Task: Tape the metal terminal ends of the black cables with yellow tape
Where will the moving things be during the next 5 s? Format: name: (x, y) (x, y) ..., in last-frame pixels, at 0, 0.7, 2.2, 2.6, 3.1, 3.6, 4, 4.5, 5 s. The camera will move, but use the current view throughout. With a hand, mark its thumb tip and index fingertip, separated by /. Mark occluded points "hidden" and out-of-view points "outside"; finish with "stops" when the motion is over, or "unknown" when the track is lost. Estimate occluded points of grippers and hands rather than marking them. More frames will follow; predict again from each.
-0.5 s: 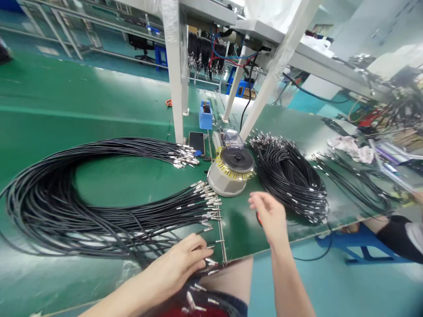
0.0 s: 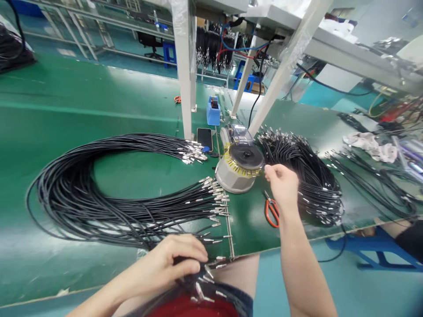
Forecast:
small strip of yellow tape: (263, 169) (217, 210) (208, 216) (204, 219) (208, 219) (208, 217) (208, 217) (210, 219) (210, 221)
left hand: (202, 262)/(211, 263) (204, 228)/(207, 227) (204, 215)/(205, 221) (204, 216)/(200, 223) (205, 215)/(208, 218) (201, 221)/(209, 220) (197, 222)/(199, 226) (206, 220)/(204, 232) (209, 221)/(205, 235)
right hand: (265, 166)/(264, 174) (221, 219)/(215, 206) (209, 217)/(206, 222) (207, 216)/(204, 217) (216, 215)/(213, 221) (213, 212)/(212, 221) (214, 210)/(213, 220) (215, 217)/(213, 224) (213, 220)/(212, 227)

